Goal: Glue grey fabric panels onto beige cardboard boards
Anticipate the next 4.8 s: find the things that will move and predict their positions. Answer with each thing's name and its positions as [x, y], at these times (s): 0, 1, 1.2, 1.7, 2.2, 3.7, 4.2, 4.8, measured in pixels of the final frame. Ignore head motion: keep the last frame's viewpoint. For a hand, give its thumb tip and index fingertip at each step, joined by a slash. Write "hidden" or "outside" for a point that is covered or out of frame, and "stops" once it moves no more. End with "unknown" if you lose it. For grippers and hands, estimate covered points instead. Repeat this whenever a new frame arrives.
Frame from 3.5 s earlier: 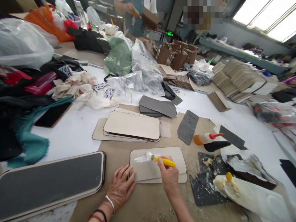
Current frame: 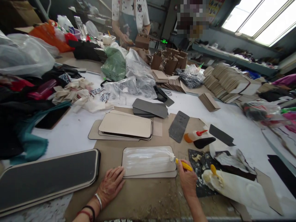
yellow-handled glue brush: [181, 163] [145, 178] [148, 177] [183, 170] [175, 146] [174, 128] [170, 121] [211, 143]
grey fabric panel: [150, 108] [150, 108] [150, 108] [150, 108] [150, 108] [150, 108] [151, 107] [168, 123]
left hand: [121, 179]/[125, 172] [118, 180]/[123, 175] [118, 180]/[124, 175] [117, 180]/[123, 174] [121, 174]/[124, 166] [122, 148]/[120, 144] unknown
right hand: [180, 162]/[180, 161] [142, 177]/[142, 175] [147, 177]/[146, 176] [182, 171]/[181, 170] [173, 140]/[170, 145] [170, 127]/[170, 132] [166, 113]/[166, 117] [187, 137]/[186, 133]

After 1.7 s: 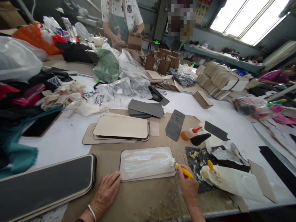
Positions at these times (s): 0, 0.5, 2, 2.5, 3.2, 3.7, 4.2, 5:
yellow-handled glue brush: [182, 169] [172, 145] [171, 127] [167, 120] [206, 139] outside [206, 187] [175, 164]
grey fabric panel: [146, 108] [146, 108] [146, 108] [147, 108] [163, 122] [175, 185] [155, 185] [147, 162]
left hand: [115, 185]/[122, 179] [119, 178]/[122, 170] [119, 151]/[117, 147] unknown
right hand: [181, 170]/[180, 168] [170, 139]/[167, 144] [167, 127]/[167, 131] [162, 113]/[163, 116] [183, 135]/[182, 131] [206, 213]/[202, 199] [187, 182]/[187, 182] [173, 165]/[174, 168]

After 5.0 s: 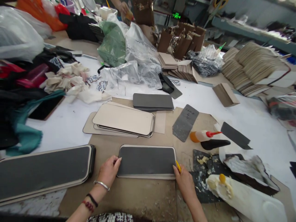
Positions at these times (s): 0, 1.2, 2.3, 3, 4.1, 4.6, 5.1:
yellow-handled glue brush: [178, 166] [181, 165] [180, 162] [179, 162] [180, 163] [175, 162] [177, 173]
beige cardboard board: [147, 162] [150, 163] [144, 162] [145, 161] [143, 164] [118, 173] [133, 176]
grey fabric panel: [147, 160] [149, 162] [145, 162] [144, 160] [144, 163] [122, 170] [135, 173]
left hand: [121, 159]/[119, 164] [123, 158]/[119, 165] [118, 156]/[117, 159] [118, 156]/[117, 158] [118, 158]/[116, 159] [92, 166]/[92, 167] [112, 168]/[110, 168]
right hand: [176, 167]/[176, 170] [178, 167]/[179, 170] [172, 163]/[173, 167] [172, 163]/[173, 168] [171, 163]/[174, 169] [164, 165]/[168, 172] [169, 174]/[172, 178]

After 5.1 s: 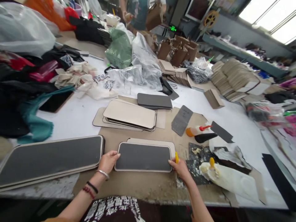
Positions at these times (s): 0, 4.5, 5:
yellow-handled glue brush: [177, 160] [223, 180] [237, 195]
right hand: [170, 160]/[173, 164] [223, 181]/[218, 178] [240, 193]/[237, 194]

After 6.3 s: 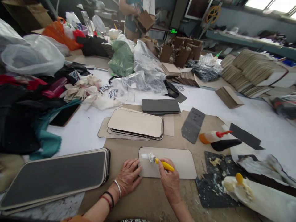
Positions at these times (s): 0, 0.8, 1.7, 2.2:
yellow-handled glue brush: [161, 163] [172, 171] [204, 162] [168, 161]
right hand: [161, 163]/[160, 162] [172, 169]/[171, 167] [204, 159]/[201, 161] [169, 160]/[168, 160]

